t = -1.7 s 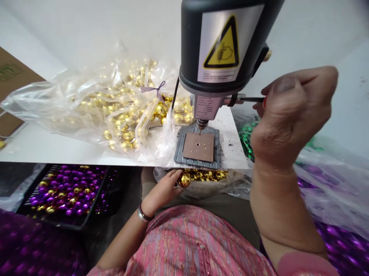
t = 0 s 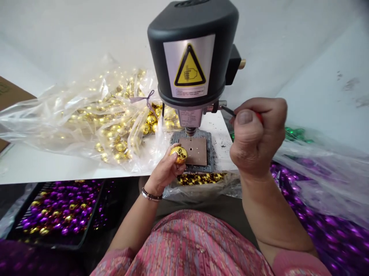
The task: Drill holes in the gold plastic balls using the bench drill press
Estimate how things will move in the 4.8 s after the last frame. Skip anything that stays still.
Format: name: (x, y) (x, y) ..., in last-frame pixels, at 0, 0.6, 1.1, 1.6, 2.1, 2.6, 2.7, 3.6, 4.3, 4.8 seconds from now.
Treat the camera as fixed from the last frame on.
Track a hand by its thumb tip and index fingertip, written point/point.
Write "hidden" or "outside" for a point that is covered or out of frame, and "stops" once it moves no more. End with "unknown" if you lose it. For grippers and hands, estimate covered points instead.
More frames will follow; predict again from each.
gold plastic ball: (179, 156) (185, 145) (191, 146) (192, 145) (192, 146) (183, 154) (184, 172) hidden hidden hidden
gold plastic ball: hidden hidden hidden hidden hidden hidden hidden (151, 120) (139, 132) (165, 164)
drill press feed lever with red knob: (235, 114) (238, 114) (237, 113) (231, 129) (222, 134) (236, 111) (235, 111) (234, 118) (232, 119) (232, 121)
left hand: (179, 151)/(179, 146) (190, 146)/(185, 138) (196, 150)/(193, 138) (195, 151)/(194, 141) (195, 152)/(193, 140) (188, 161)/(182, 147) (186, 183)/(185, 164) (156, 127)/(157, 123) (132, 129)/(141, 129) (159, 163)/(165, 157)
right hand: (243, 113)/(234, 116) (242, 114)/(235, 117) (242, 115)/(235, 117) (228, 138)/(226, 134) (221, 146)/(218, 141) (256, 95)/(236, 103) (255, 98)/(236, 105) (237, 118)/(234, 117) (244, 117)/(234, 122) (242, 121)/(233, 121)

